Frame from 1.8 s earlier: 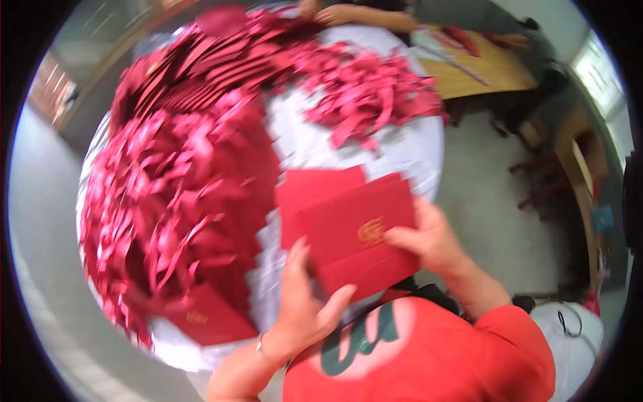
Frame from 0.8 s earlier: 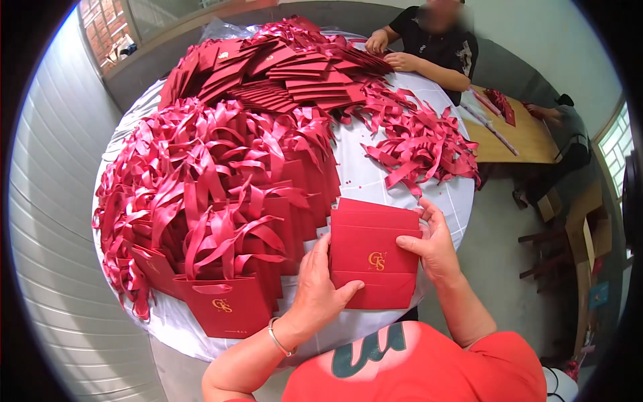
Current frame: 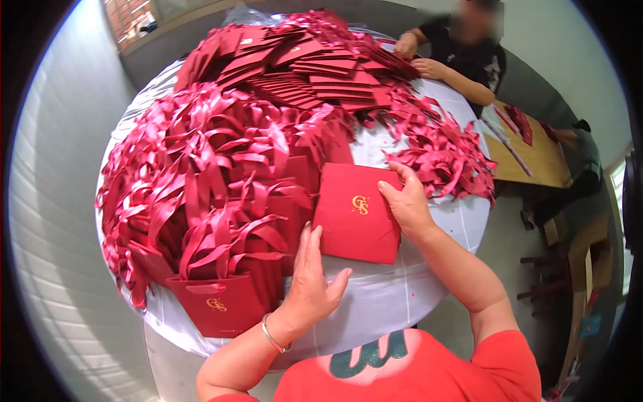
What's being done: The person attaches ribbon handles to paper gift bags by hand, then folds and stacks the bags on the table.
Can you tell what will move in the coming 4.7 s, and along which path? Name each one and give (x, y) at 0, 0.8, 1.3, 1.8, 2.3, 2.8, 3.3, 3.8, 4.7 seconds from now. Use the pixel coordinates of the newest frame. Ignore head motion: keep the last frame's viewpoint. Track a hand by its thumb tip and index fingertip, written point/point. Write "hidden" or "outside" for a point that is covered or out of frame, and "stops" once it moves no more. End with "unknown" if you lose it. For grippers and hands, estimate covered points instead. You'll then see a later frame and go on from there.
stack of flat red paper gift bags: (358, 213) (385, 164) (371, 219) (373, 220) (373, 220) (373, 220) (376, 222) (377, 223) (374, 213)
pink satin ribbon: hidden hidden hidden hidden (480, 123) (439, 269) (423, 278) stops
left hand: (345, 273)/(316, 227) (351, 274)/(326, 230) (349, 276)/(329, 231) (351, 279)/(334, 233) (351, 279)/(333, 233) (350, 279)/(337, 235) (346, 281)/(338, 236) unknown
right hand: (381, 182)/(390, 165) (409, 128)/(408, 119) (399, 180)/(405, 163) (384, 153)/(394, 148) (560, 69)/(549, 60) (503, 200)/(503, 189) (411, 191)/(424, 172) (408, 206)/(420, 191) (414, 265)/(432, 251)

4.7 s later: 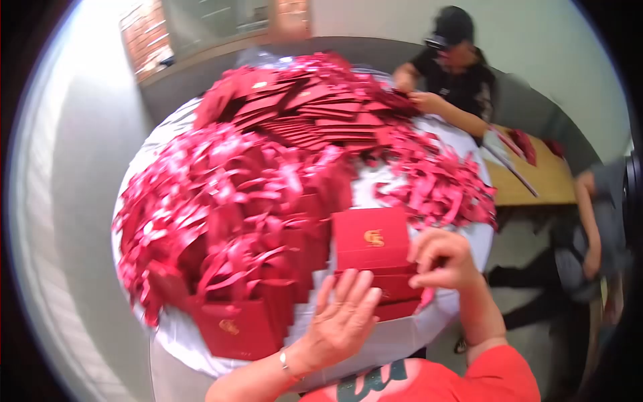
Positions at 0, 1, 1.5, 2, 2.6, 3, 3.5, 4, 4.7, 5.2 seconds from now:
red paper gift bag with gold logo: (387, 285) (382, 303) (391, 301) (390, 326) (374, 332) (374, 330) (376, 329) (375, 331) (379, 336) (409, 339)
pink satin ribbon: (426, 298) (426, 298) (426, 298) (426, 298) (425, 297) (414, 298) (427, 277) (427, 280) (433, 272) (418, 326)
left hand: (369, 318)/(371, 288) (373, 329)/(373, 325) (378, 319)/(381, 301) (383, 306)/(382, 301) (375, 305)/(370, 301) (375, 304)/(378, 302) (374, 304)/(382, 301) (373, 306)/(379, 303) (377, 310)/(381, 305) (408, 330)/(403, 324)
right hand: (410, 286)/(426, 272) (409, 313)/(416, 301) (404, 293)/(413, 284) (400, 302)/(406, 293) (419, 273)/(421, 275) (408, 301)/(411, 291) (400, 307)/(405, 301) (391, 309)/(395, 305) (389, 309)/(400, 305) (404, 321)/(390, 317)

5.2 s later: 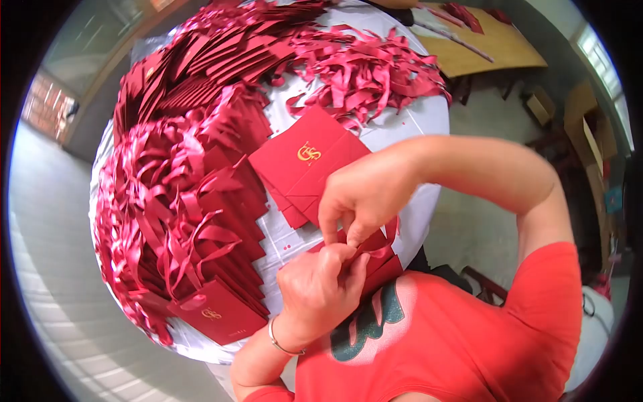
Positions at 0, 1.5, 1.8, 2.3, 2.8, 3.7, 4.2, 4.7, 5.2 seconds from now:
red paper gift bag with gold logo: (370, 267) (355, 268) (353, 269) (352, 269) (357, 273) (362, 275) (367, 270) (360, 274) (352, 287)
pink satin ribbon: (387, 241) (364, 239) (364, 246) (377, 246) (400, 239) (363, 208) (363, 205) (362, 207) (360, 210)
left hand: (365, 256)/(351, 254) (346, 234)/(334, 224) (346, 235)/(336, 225) (341, 236)/(341, 223) (340, 243)/(345, 225) (322, 251)/(325, 243) (330, 247)/(337, 248) (328, 247)/(335, 249) (327, 249)/(334, 254)
right hand: (354, 248)/(339, 246) (409, 271)/(398, 265) (405, 293)/(398, 290) (429, 285)/(412, 275) (444, 239)/(442, 225) (368, 233)/(366, 226) (369, 233)/(367, 227) (358, 256)/(352, 256) (348, 261)/(347, 257)

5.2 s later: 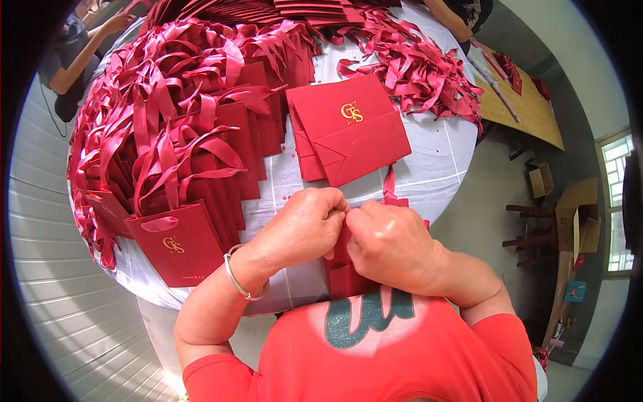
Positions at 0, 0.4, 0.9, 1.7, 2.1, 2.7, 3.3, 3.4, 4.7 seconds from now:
red paper gift bag with gold logo: (352, 263) (353, 261) (385, 256) (388, 258) (384, 256) (381, 260) (393, 259) (392, 258) (397, 275)
pink satin ribbon: (389, 186) (389, 182) (413, 255) (382, 237) (380, 225) (380, 190) (388, 233) (388, 232) (394, 248)
left hand: (338, 214)/(343, 222) (333, 212)/(338, 220) (351, 238)/(352, 224) (355, 249)/(352, 232) (353, 231)/(351, 216) (358, 231)/(360, 222) (368, 235)/(372, 230) (365, 232)/(370, 223) (373, 250)/(375, 241)
right hand: (359, 233)/(361, 228) (352, 223)/(356, 218) (365, 223)/(352, 218) (389, 140)/(394, 137) (405, 222)/(409, 213) (373, 227)/(376, 224) (360, 216)/(381, 224) (357, 217)/(378, 223) (414, 184)/(409, 179)

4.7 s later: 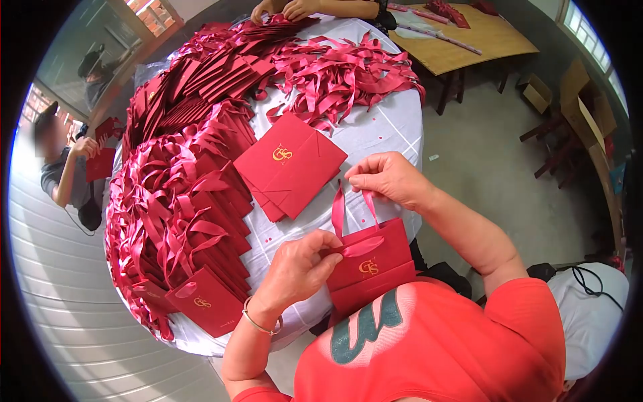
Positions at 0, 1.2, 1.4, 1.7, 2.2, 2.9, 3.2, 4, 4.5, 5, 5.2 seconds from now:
red paper gift bag with gold logo: (369, 267) (316, 291) (323, 286) (311, 281) (308, 276) (299, 278) (298, 279) (304, 275) stops
pink satin ribbon: (362, 244) (331, 259) (330, 260) (329, 256) (340, 242) (317, 251) (315, 252) (321, 261) (322, 252) (324, 253) (326, 256)
left hand: (336, 254)/(333, 246) (309, 255)/(314, 250) (316, 269)/(310, 243) (355, 314)/(313, 253) (347, 310)/(318, 260) (351, 303)/(316, 269) (352, 301)/(315, 267) (351, 298)/(315, 266) (349, 297)/(317, 272) (346, 300)/(318, 271) (343, 301)/(317, 272)
right hand: (351, 182)/(348, 180) (369, 236)/(370, 222) (367, 269)/(367, 256) (358, 265)/(361, 256) (370, 206)/(364, 202) (321, 266)/(329, 253) (316, 256)/(324, 249) (353, 258)/(338, 250) (359, 228)/(353, 221) (371, 213)/(356, 204) (377, 223)/(370, 217)

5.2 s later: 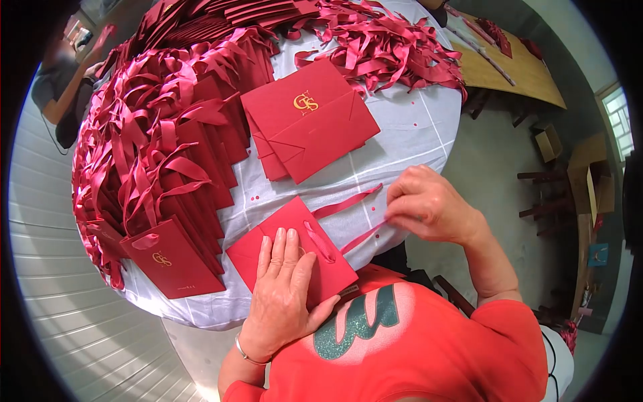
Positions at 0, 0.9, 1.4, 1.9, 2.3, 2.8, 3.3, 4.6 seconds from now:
red paper gift bag with gold logo: (293, 255) (290, 255) (287, 256) (273, 275) (300, 266) (309, 250) (310, 240) (267, 239)
pink satin ribbon: (327, 239) (333, 232) (332, 231) (340, 258) (253, 190) (250, 183) (248, 169) (222, 167)
left hand: (331, 295)/(311, 255) (332, 294)/(308, 249) (333, 292)/(307, 247) (289, 308)/(285, 283) (244, 271)/(247, 260) (286, 238)/(279, 219) (294, 213)/(277, 208) (242, 177)/(270, 181)
right hand: (395, 218)/(392, 210) (382, 193)/(379, 187) (383, 191)/(382, 184) (404, 217)/(395, 201) (246, 152)/(239, 148) (294, 71)/(289, 59) (371, 69)/(371, 61) (350, 188)/(332, 162)

